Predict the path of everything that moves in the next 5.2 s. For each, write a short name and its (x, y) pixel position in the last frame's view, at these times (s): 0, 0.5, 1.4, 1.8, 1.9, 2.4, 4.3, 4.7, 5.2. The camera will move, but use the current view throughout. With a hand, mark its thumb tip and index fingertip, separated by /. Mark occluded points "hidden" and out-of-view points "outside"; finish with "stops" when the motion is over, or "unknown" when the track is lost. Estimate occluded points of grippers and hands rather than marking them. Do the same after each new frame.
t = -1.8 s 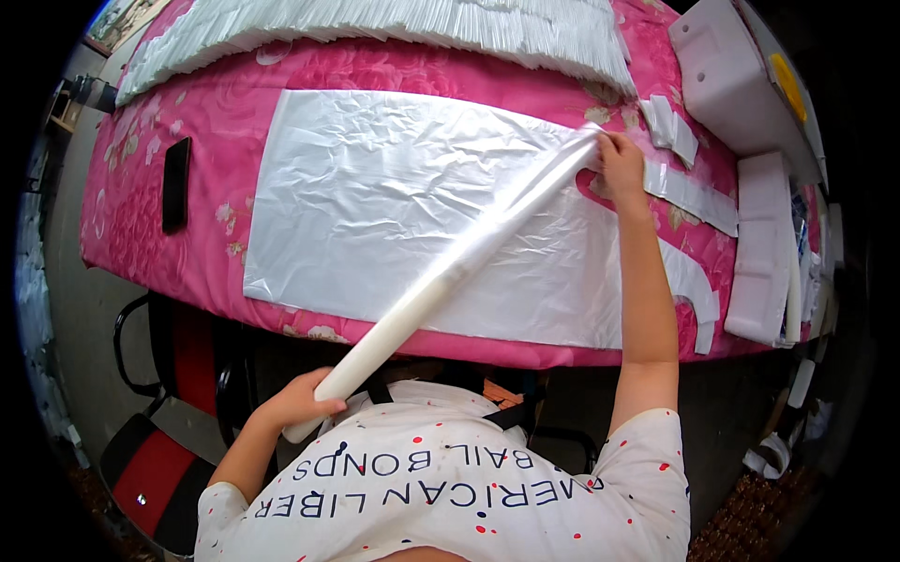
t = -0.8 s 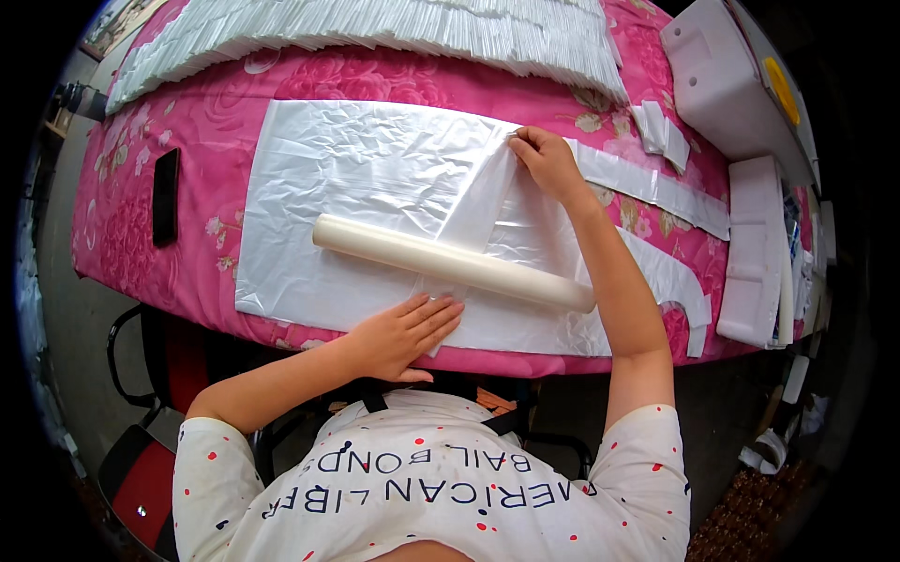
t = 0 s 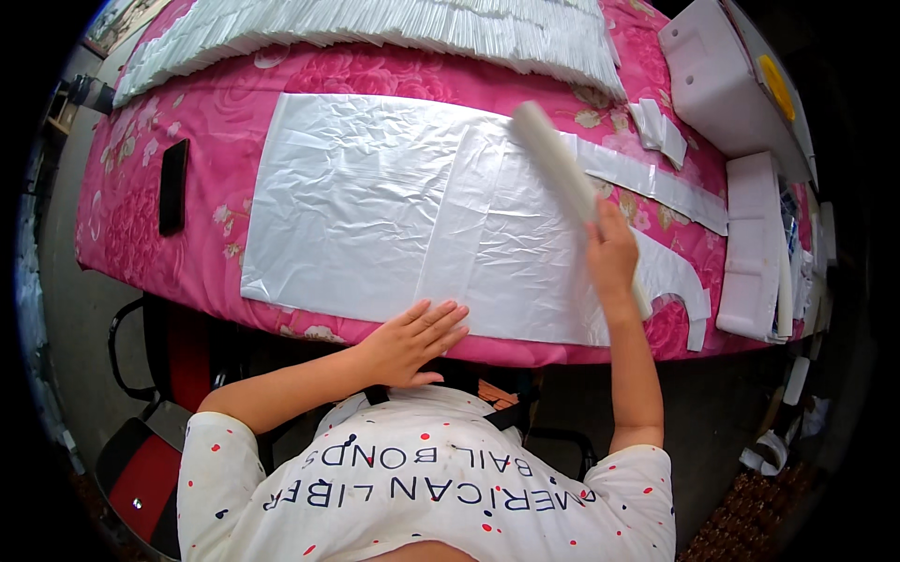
white plastic tube: (585, 205) (482, 270) (475, 157) stops
thin white plastic apron: (457, 232) (449, 238) (448, 279) (446, 280) (450, 260) (451, 220) (465, 229) (464, 234) (447, 229)
left hand: (443, 378)/(462, 323) (441, 360)/(466, 332) (424, 356)/(450, 339) (429, 305)/(443, 270) (428, 289)/(431, 254) (454, 298)/(451, 241) (466, 263)/(462, 202) (489, 281)/(462, 199) (373, 347)/(385, 343)
right hand: (586, 232)/(593, 200) (506, 282)/(487, 257) (470, 311)/(442, 286) (472, 285)/(463, 270) (473, 271)/(468, 262) (468, 253)/(474, 249) (474, 233)/(483, 253) (486, 257)/(500, 258) (409, 255)/(419, 202)

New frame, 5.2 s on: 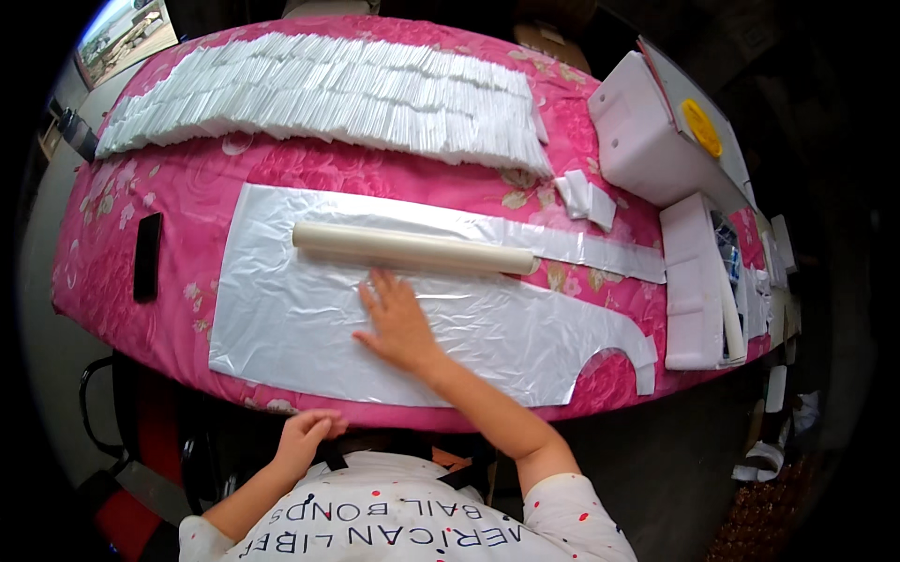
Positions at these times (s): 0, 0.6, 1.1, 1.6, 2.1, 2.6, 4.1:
white plastic tube: (413, 250) (413, 250) (413, 250) (410, 256) (439, 321) (456, 324) (462, 330)
thin white plastic apron: (390, 312) (364, 399) (596, 204) stops
thin white plastic apron: (436, 306) (436, 306) (436, 306) (436, 306) (436, 306) (499, 330) (391, 319)
left hand: (329, 419)/(340, 416) (335, 428)/(335, 412) (347, 421)/(350, 403) (381, 392)/(387, 354) (452, 375)/(451, 315) (466, 372)/(470, 323) (291, 304)/(293, 291)
right hand: (357, 336)/(363, 289) (390, 387)/(389, 384) (603, 206)/(615, 203) (475, 303)/(479, 271) (564, 347)/(577, 321) (587, 344)/(597, 323) (446, 429)/(474, 417)

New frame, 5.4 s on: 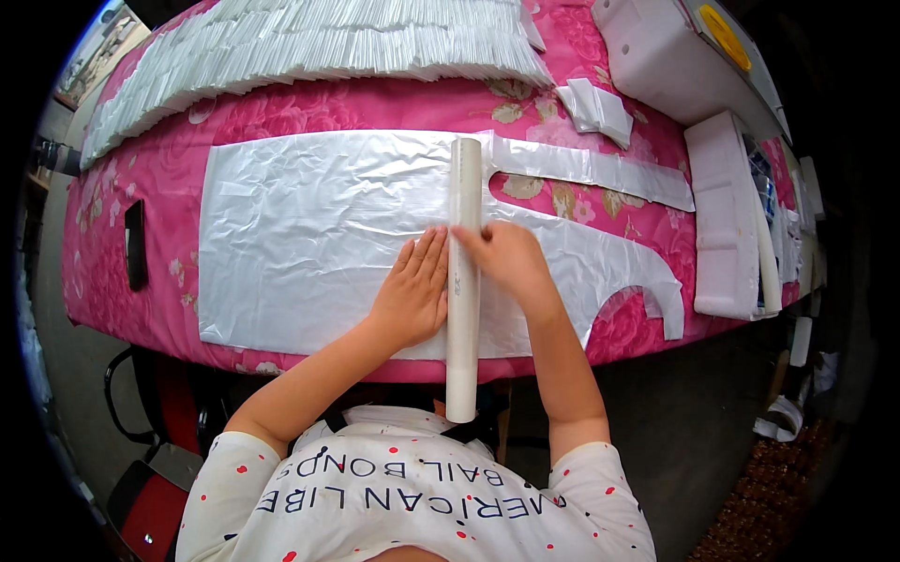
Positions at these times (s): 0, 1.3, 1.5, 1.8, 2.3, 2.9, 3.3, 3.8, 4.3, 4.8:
white plastic tube: (464, 274) (466, 271) (466, 271) (466, 271) (466, 272) (413, 270) (298, 270) (233, 258) (243, 259) (288, 247)
thin white plastic apron: hidden (376, 228) (367, 245) (358, 248) (342, 243) (376, 246) (293, 258) (235, 245) (251, 223) (287, 216)
right hand: (459, 231)/(480, 249) (280, 287)/(285, 208) (257, 317)/(259, 242) (323, 342)/(314, 269) (460, 338)/(463, 288) (365, 352)/(349, 306) (324, 296)/(297, 259) (213, 260)/(205, 214) (195, 240)/(214, 206) (242, 222)/(270, 194)

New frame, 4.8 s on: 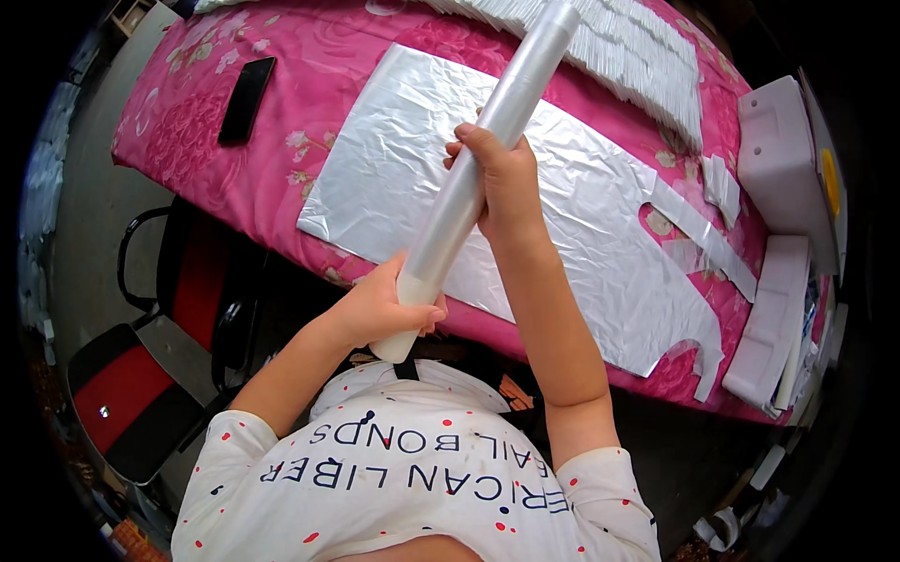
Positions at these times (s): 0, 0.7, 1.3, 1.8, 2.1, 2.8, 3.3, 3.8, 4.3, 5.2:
white plastic tube: (471, 176) (464, 212) (434, 279) (430, 287) (421, 307) (515, 263) (525, 262) (560, 255) (540, 292) (568, 172)
thin white plastic apron: (485, 148) (487, 179) (467, 249) (465, 256) (538, 233) (537, 220) (542, 213) (529, 224) (528, 238) (515, 270)
left hand: (442, 313)/(443, 278) (422, 262)/(436, 272) (397, 325)/(409, 332) (400, 339)/(403, 332) (384, 356)/(387, 343) (488, 271)/(520, 239) (474, 344)/(504, 291) (486, 362)/(509, 307) (476, 340)/(509, 316) (464, 340)/(497, 327)
right hand: (461, 129)/(475, 118) (452, 185)/(469, 178) (581, 174)/(572, 168) (543, 190)/(539, 197) (632, 184)/(626, 189) (608, 160)/(604, 165) (611, 153)/(610, 152) (566, 273)/(577, 232) (549, 309)/(557, 270) (524, 311)/(506, 281)

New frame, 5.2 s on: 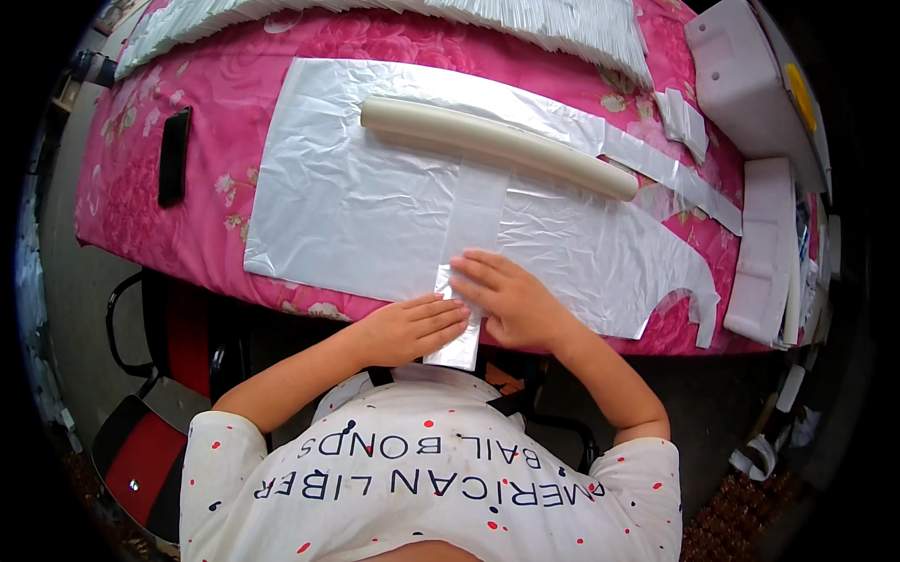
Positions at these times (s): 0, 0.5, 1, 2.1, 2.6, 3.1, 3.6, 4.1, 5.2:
thin white plastic apron: (467, 260) (468, 276) (481, 210) (470, 256) (471, 229) (467, 218) (473, 214) (473, 219) (419, 319)
left hand: (433, 342)/(463, 322) (450, 297)/(467, 255) (475, 294)/(478, 229) (446, 284)/(466, 261) (447, 254)/(442, 211) (451, 230)/(417, 177) (494, 268)/(482, 195) (499, 266)/(471, 182) (390, 339)/(392, 324)
right hand: (488, 300)/(460, 274) (491, 284)/(481, 265) (488, 241)/(493, 253) (495, 276)/(479, 261) (491, 237)/(495, 248) (486, 220)/(499, 245) (485, 215)/(498, 239) (503, 245)/(515, 247) (445, 305)/(442, 295)

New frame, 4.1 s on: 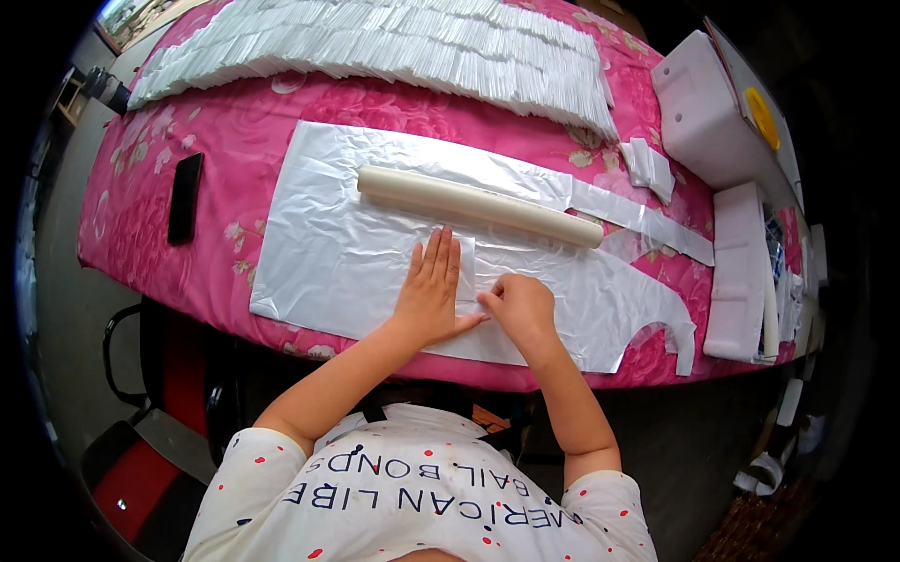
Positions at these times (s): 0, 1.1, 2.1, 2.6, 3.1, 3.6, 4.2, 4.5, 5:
white plastic tube: (482, 205) (482, 205) (471, 216) (508, 280) (530, 291) stops
thin white plastic apron: (457, 274) (409, 361) (661, 176) stops
thin white plastic apron: (415, 236) (415, 236) (415, 236) (415, 236) (605, 294) (459, 286) (458, 277) (484, 282) (431, 262)
left hand: (481, 315)/(454, 240) (382, 381)/(384, 367) (426, 342)/(438, 304) (516, 359)/(533, 308) (535, 369)/(557, 323) (415, 284)/(418, 284) (356, 262)/(356, 256) (349, 258)/(351, 250) (345, 251)/(346, 244)
right hand: (484, 296)/(495, 298) (433, 350)/(430, 341) (541, 265)/(553, 231) (606, 328)/(618, 298) (668, 329)/(673, 332) (498, 384)/(512, 358) (589, 279)/(608, 249) (687, 331)/(702, 328) (493, 404)/(508, 403)

